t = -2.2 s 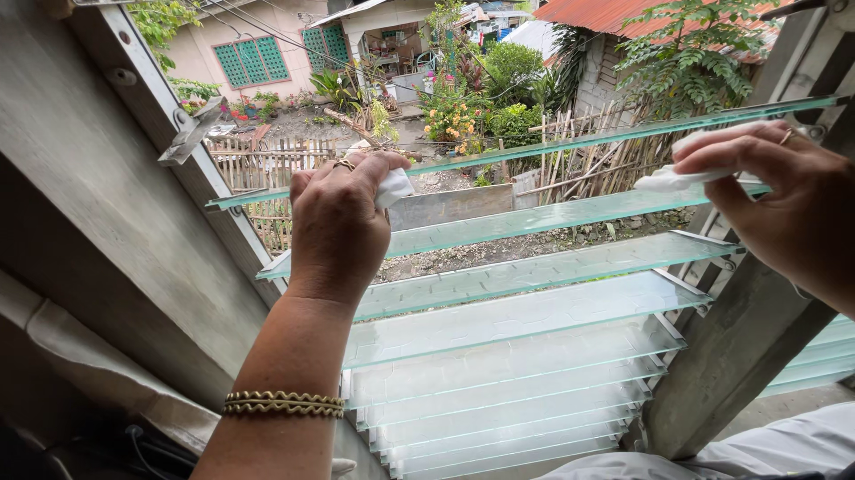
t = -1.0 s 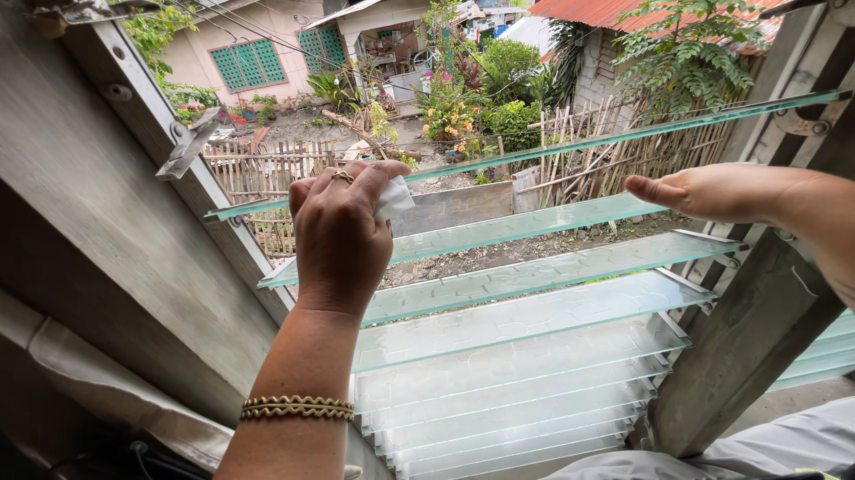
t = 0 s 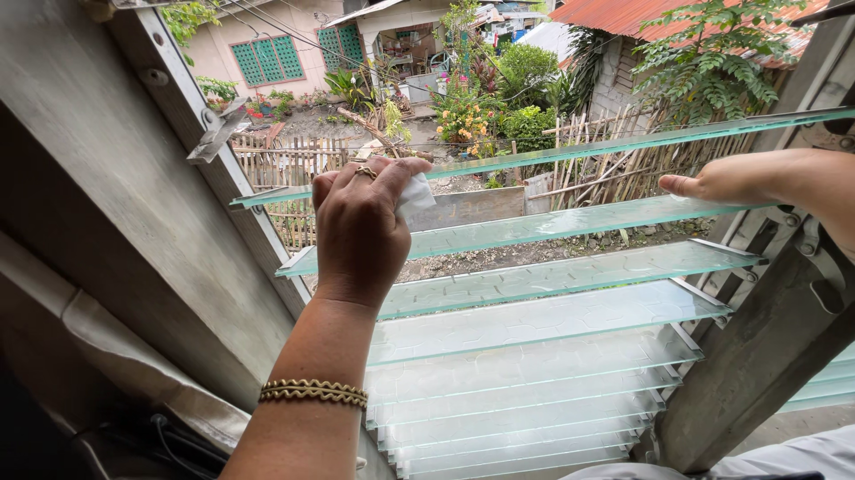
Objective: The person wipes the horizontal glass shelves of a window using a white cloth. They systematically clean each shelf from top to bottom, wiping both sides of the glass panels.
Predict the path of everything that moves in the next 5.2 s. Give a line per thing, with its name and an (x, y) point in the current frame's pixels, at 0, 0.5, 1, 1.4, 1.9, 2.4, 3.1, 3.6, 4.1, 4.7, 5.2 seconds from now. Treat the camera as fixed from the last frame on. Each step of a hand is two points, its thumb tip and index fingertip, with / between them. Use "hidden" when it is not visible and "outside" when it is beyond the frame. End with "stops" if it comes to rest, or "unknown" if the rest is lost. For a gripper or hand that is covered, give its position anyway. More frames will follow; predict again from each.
white cleaning wipe: (414, 195) (415, 195) (415, 199) (416, 196) (327, 252) (316, 233) (300, 258) (309, 253) (370, 245) stops
white cleaning wipe: (677, 196) (664, 201) (675, 195) (415, 229) (662, 189) (383, 235) (405, 227) (364, 261) (688, 191) (629, 194) (647, 197)
left hand: (384, 194)/(423, 165) (387, 202)/(425, 168) (384, 198)/(423, 168) (394, 194)/(422, 163) (323, 265)/(335, 202) (333, 239)/(310, 213) (300, 271)/(275, 237) (304, 272)/(279, 228) (367, 254)/(362, 233) (371, 256)/(366, 254) (371, 251)/(363, 255)
right hand: (665, 184)/(699, 195) (658, 207)/(668, 204) (683, 185)/(690, 191) (415, 283)/(425, 244) (654, 246)/(652, 194) (415, 305)/(387, 235) (428, 287)/(412, 225) (380, 298)/(326, 254) (717, 237)/(687, 192) (636, 196)/(653, 200) (695, 202)/(670, 201)

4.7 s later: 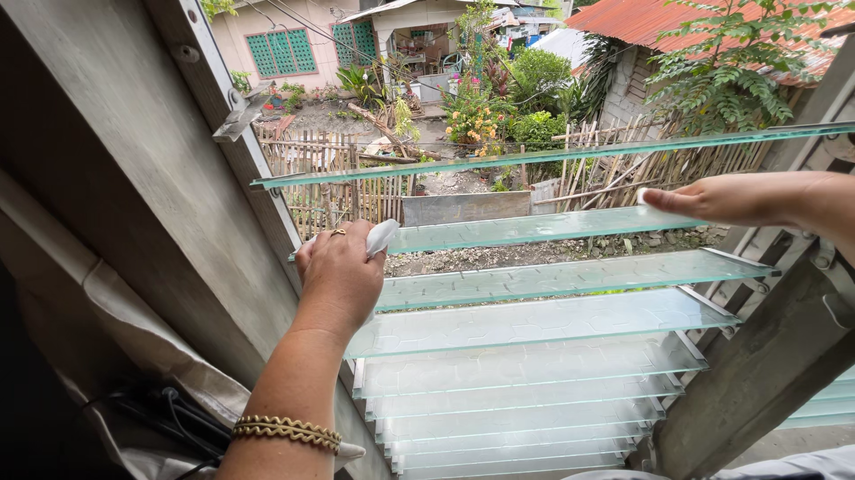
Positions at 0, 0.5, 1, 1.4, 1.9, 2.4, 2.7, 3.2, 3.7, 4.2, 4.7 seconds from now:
white cleaning wipe: (643, 197) (660, 201) (469, 224) (649, 198) (451, 219) (710, 197) (674, 193) (664, 191) (474, 218) (707, 186) (628, 226)
right hand: (650, 199)/(666, 205) (709, 208)/(683, 207) (484, 230)/(485, 228) (644, 247)/(646, 204) (467, 279)/(463, 226) (713, 256)/(725, 206) (693, 229)/(696, 194) (666, 199)/(667, 196) (493, 221)/(506, 237) (707, 195)/(723, 209) (674, 234)/(647, 221)

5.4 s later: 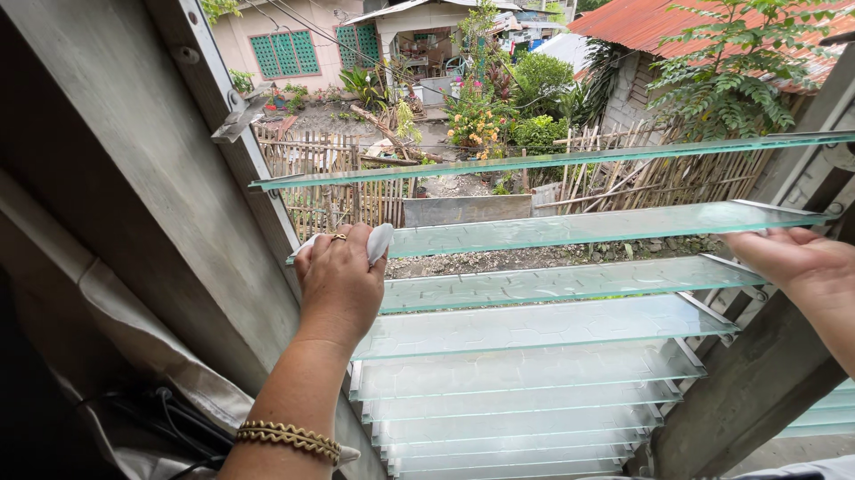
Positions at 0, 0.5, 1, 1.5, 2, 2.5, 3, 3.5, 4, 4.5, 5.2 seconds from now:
white cleaning wipe: (728, 225) (733, 229) (492, 241) (632, 225) (410, 250) (679, 230) (588, 242) (795, 262) (602, 213) (535, 205) (397, 223)
right hand: (733, 232)/(733, 255) (750, 249)/(745, 264) (536, 240)/(502, 220) (668, 235)/(632, 220) (435, 237)/(404, 222) (723, 239)/(682, 228) (640, 246)/(596, 233) (811, 246)/(765, 255) (626, 208)/(623, 221) (536, 252)/(537, 211) (400, 254)/(406, 229)

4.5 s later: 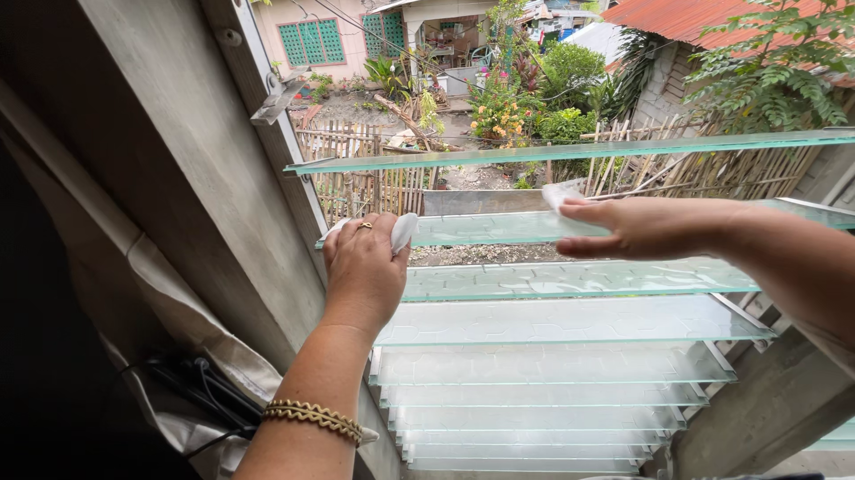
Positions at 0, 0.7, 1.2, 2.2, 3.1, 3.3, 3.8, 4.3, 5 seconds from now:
white cleaning wipe: (565, 199) (423, 212) (677, 197) (680, 199) (436, 206) (582, 209) (687, 200) (715, 203) (721, 196)
right hand: (564, 246)/(565, 205) (427, 243)/(431, 218) (686, 197)/(685, 210) (686, 197)/(689, 204) (456, 211)/(452, 211) (589, 204)/(579, 204) (703, 203)/(714, 203) (737, 208)/(695, 192) (727, 194)/(750, 204)

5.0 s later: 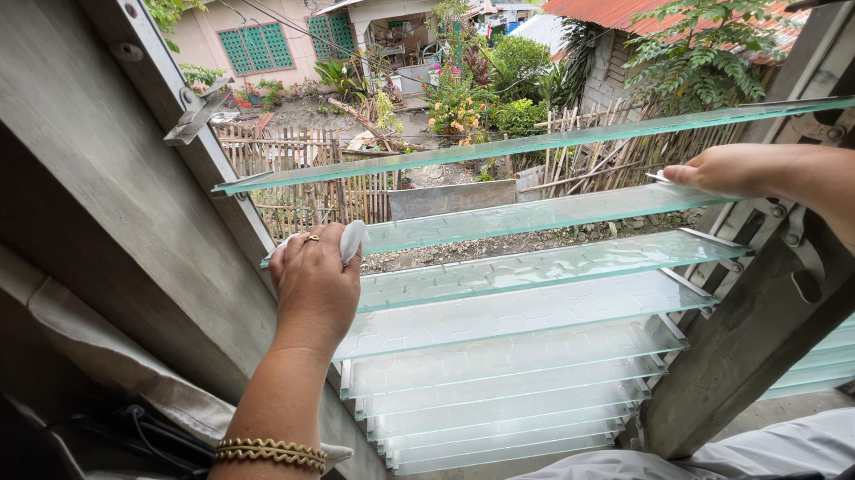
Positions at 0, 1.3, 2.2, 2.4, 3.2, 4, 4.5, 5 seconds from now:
white cleaning wipe: (660, 177) (519, 204) (480, 216) (509, 209) (399, 226) (495, 211) (675, 185) (516, 210)
right hand: (665, 175)/(686, 182) (531, 200)/(543, 207) (491, 225)/(492, 218) (520, 218)/(509, 213) (412, 292)/(398, 226) (500, 259)/(492, 213) (689, 225)/(670, 188) (512, 253)/(503, 217)

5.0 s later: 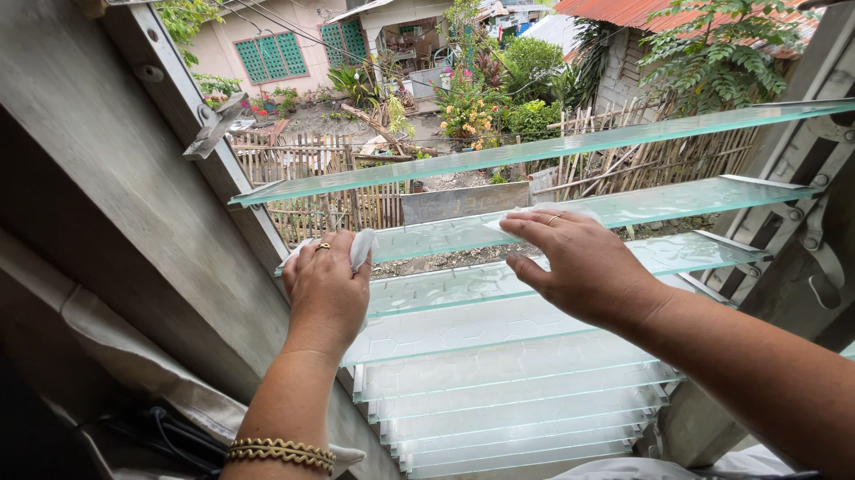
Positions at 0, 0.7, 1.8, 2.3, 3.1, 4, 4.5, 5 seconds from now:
white cleaning wipe: (521, 216) (654, 204) (381, 247) (644, 206) (701, 186) (505, 214) (685, 182) (440, 221)
right hand: (517, 259)/(508, 223) (675, 220)/(650, 208) (389, 264)/(383, 255) (662, 225)/(645, 211) (720, 189)/(708, 191) (518, 219)/(526, 219) (690, 180)/(688, 184) (431, 278)/(441, 224)

